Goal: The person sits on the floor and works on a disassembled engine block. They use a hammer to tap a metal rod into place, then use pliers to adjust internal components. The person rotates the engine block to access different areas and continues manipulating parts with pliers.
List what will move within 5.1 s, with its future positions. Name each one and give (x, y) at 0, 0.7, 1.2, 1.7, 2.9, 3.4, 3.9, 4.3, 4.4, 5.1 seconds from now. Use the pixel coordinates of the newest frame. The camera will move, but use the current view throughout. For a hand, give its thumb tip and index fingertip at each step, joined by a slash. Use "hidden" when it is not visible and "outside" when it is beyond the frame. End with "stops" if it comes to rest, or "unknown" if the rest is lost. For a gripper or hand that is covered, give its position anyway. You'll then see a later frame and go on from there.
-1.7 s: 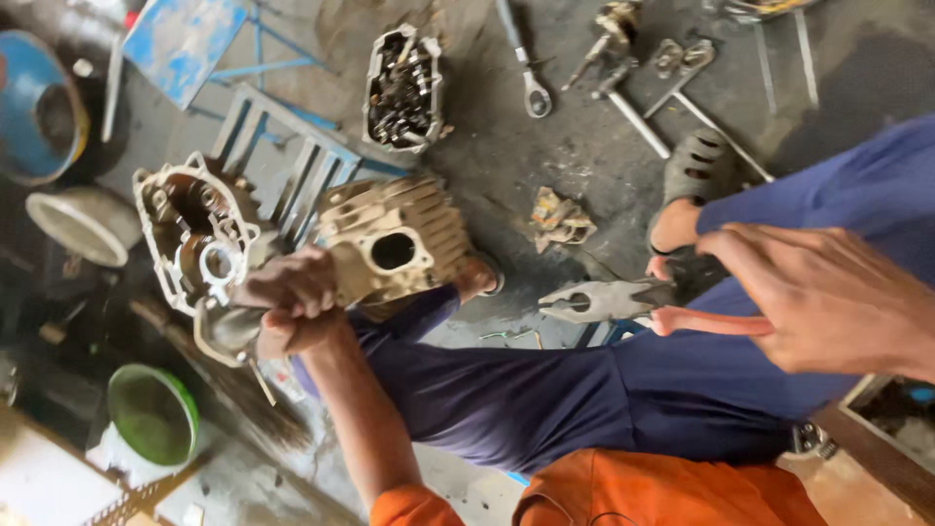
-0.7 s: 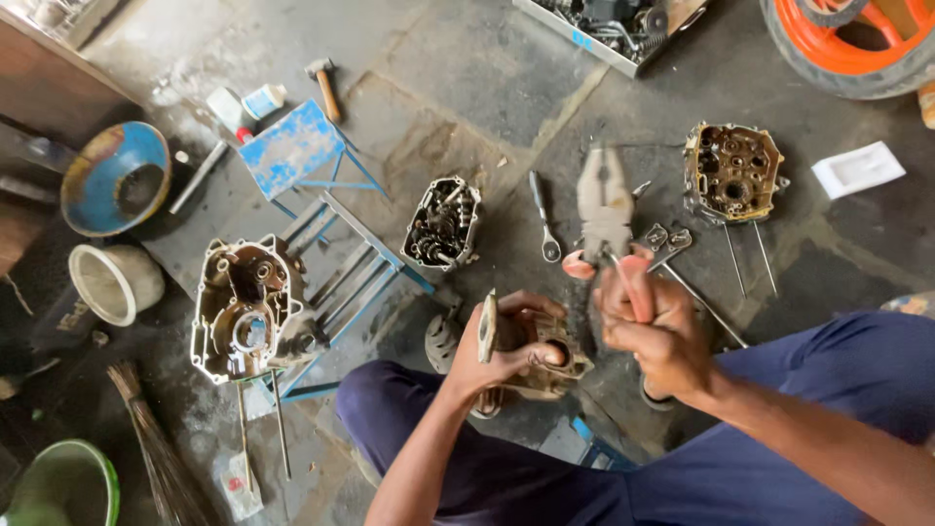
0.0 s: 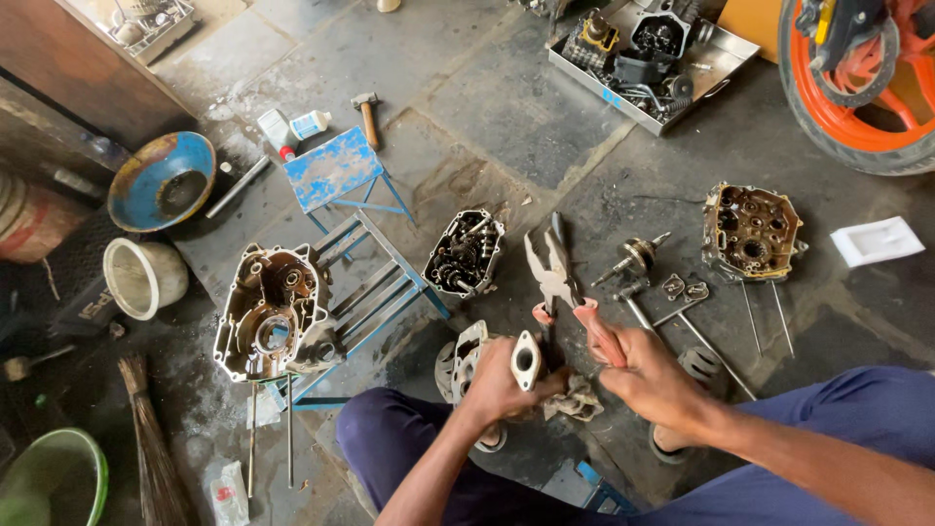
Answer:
finned cylinder head with intake pipe: (482, 371) (510, 326) (509, 323) (525, 339) (535, 350) (549, 365) (552, 371) (556, 364) (558, 378) (562, 376)
pliers with red and black handles: (562, 297) (629, 385) (611, 388) (624, 382) (604, 390) (622, 402) (620, 413) (620, 404) (622, 423) (619, 409)
left hand: (568, 379)/(543, 370) (466, 334)/(469, 339) (411, 350)/(426, 351) (397, 416)/(429, 391) (473, 445)/(478, 409) (539, 396)/(517, 389) (537, 391)/(521, 390) (545, 386)/(521, 387) (546, 386)/(520, 385) (546, 372)/(529, 371)
right hand: (608, 376)/(568, 323) (695, 464)/(621, 398) (716, 475)/(660, 399) (757, 519)/(698, 380) (686, 479)/(642, 381) (706, 473)/(648, 427) (701, 482)/(637, 430) (714, 483)/(671, 429) (714, 498)/(665, 458) (708, 459)/(642, 396)

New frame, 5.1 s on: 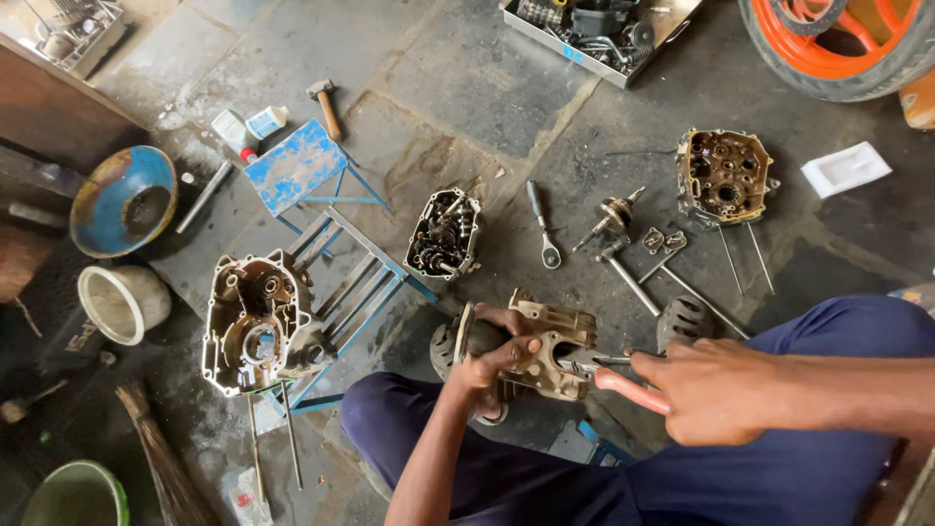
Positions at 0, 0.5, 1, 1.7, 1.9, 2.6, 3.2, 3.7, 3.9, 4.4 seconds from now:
finned cylinder head with intake pipe: (548, 348) (544, 336) (546, 336) (466, 323) (479, 326) (511, 357) (496, 326) (546, 355) (586, 352) (628, 383)
pliers with red and black handles: (608, 370) (607, 363) (613, 378) (684, 366) (679, 342) (592, 293) (689, 296) (674, 297) (668, 298) (654, 298)
left hand: (532, 346)/(516, 347) (539, 353)/(518, 350) (534, 363)/(513, 365) (417, 359)/(412, 364) (434, 363)/(429, 366) (585, 362)/(565, 356) (425, 365)/(429, 371) (457, 485)/(469, 467) (575, 522)/(563, 504) (513, 393)/(508, 345)
right hand: (694, 406)/(628, 354) (686, 398)/(605, 348) (723, 456)/(654, 386) (710, 382)/(727, 344) (722, 358)/(714, 336) (622, 374)/(630, 358) (677, 375)/(672, 344) (576, 384)/(549, 350) (594, 365)/(574, 335) (658, 368)/(637, 348)

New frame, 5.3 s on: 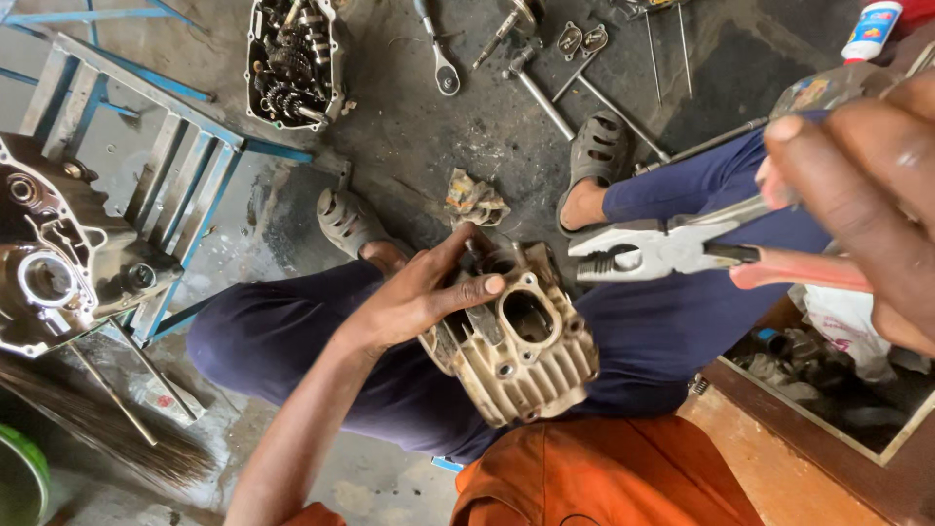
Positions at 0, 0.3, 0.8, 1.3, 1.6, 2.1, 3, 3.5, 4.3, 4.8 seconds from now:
finned cylinder head with intake pipe: (511, 339) (506, 323) (484, 339) (457, 215) (477, 219) (459, 208) (461, 210) (481, 195) (484, 185) (481, 194)
pliers with red and black handles: (716, 245) (668, 258) (712, 244) (633, 224) (576, 216) (532, 207) (531, 237) (554, 224) (547, 215) (541, 222)
left hand: (494, 285)/(471, 228) (479, 270)/(490, 236) (435, 279)/(463, 247) (391, 187)/(410, 151) (414, 180)/(429, 162) (398, 187)/(378, 166) (396, 184)/(389, 172) (418, 160)/(414, 149) (424, 150)/(421, 132) (423, 156)/(422, 135)
right hand: (763, 246)/(759, 145) (721, 282)/(699, 163) (778, 260)/(757, 149) (679, 252)/(753, 114) (668, 249)/(636, 168) (553, 245)/(594, 181) (565, 298)/(561, 237) (591, 267)/(537, 190) (600, 289)/(578, 237) (586, 272)/(573, 258)

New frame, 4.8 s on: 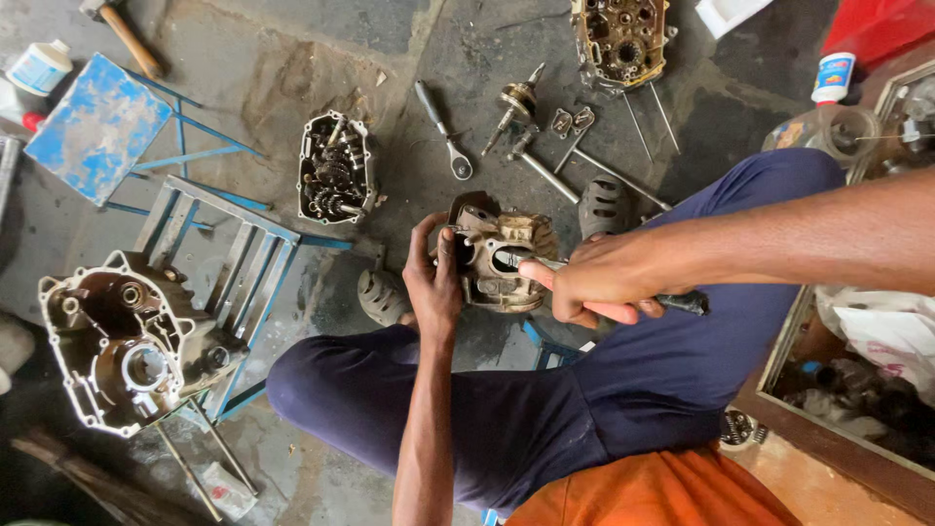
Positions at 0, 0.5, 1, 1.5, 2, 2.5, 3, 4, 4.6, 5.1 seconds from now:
finned cylinder head with intake pipe: (500, 256) (511, 265) (492, 245) (482, 257) (480, 256) (494, 270) (500, 256) (507, 232) (506, 230) (496, 241)
pliers with red and black handles: (555, 273) (572, 283) (533, 257) (550, 259) (561, 256) (503, 178) (506, 188) (444, 257) (475, 248) (574, 282)
left hand: (447, 230)/(444, 214) (466, 234)/(464, 221) (463, 209)/(461, 203) (443, 215)/(447, 214) (444, 215)/(445, 214) (468, 224)/(461, 225) (470, 202)/(464, 206) (487, 197)/(485, 203) (481, 204)/(476, 203) (464, 197)/(459, 200)
right hand: (601, 312)/(590, 302) (582, 317)/(607, 318) (556, 292)/(549, 251) (589, 289)/(570, 243) (592, 284)/(561, 259) (509, 216)/(493, 187) (507, 234)/(511, 222) (477, 255)/(492, 257) (489, 277)/(492, 279) (595, 327)/(555, 289)

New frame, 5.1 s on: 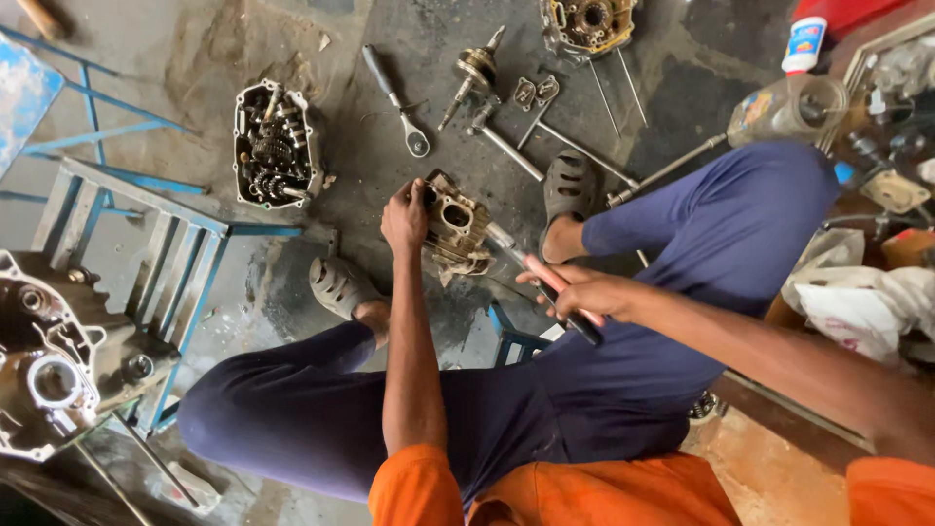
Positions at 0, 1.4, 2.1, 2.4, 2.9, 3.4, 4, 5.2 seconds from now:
finned cylinder head with intake pipe: (456, 224) (470, 226) (467, 234) (467, 238) (414, 243) (420, 238) (443, 236) (444, 238)
pliers with red and black handles: (535, 269) (506, 237) (501, 259) (493, 265) (529, 292) (506, 260) (449, 153) (459, 169)
left hand: (419, 176)/(416, 179) (443, 181)/(441, 185) (443, 191)/(439, 194) (439, 196)/(436, 200) (369, 211)/(386, 220) (380, 204)/(392, 218) (413, 199)/(409, 188) (445, 233)/(423, 181)
right hand: (556, 316)/(515, 276) (533, 262)/(502, 240) (517, 289)/(485, 244) (510, 292)/(503, 258) (576, 354)/(519, 298) (552, 296)/(531, 281) (471, 212)/(453, 199) (457, 221)/(455, 215)

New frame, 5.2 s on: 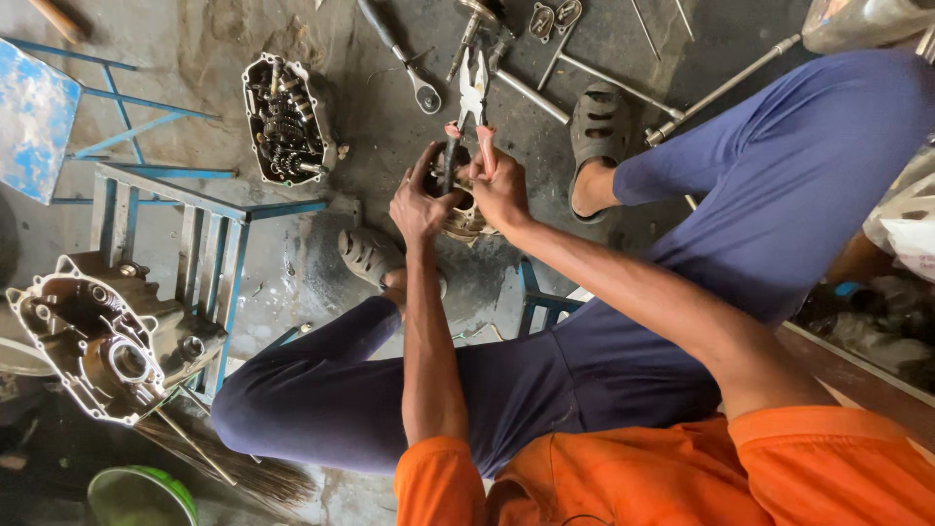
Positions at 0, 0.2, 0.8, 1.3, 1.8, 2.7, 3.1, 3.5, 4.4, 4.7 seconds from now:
finned cylinder head with intake pipe: (462, 200) (468, 205) (472, 196) (469, 198) (473, 188) (466, 194) (476, 192) (486, 186) (491, 183) (494, 184)
pliers with red and black handles: (470, 123) (468, 122) (523, 192) (525, 249) (517, 218) (503, 228) (512, 238) (535, 216) (539, 205) (532, 208)
left hand: (462, 195)/(434, 141) (467, 198)/(439, 143) (444, 159)/(431, 146) (435, 146)/(443, 157) (433, 131)/(444, 148) (432, 141)/(434, 149) (441, 142)/(446, 150) (455, 132)/(456, 138) (459, 127)/(459, 143) (460, 129)/(457, 148)
right hand: (474, 180)/(471, 175) (472, 179)/(467, 173) (533, 253)/(506, 190) (542, 288)/(549, 289) (548, 255)/(518, 223) (508, 251)/(506, 257) (518, 252)/(514, 260) (530, 238)/(543, 238) (549, 232)/(563, 232) (544, 226)/(549, 238)

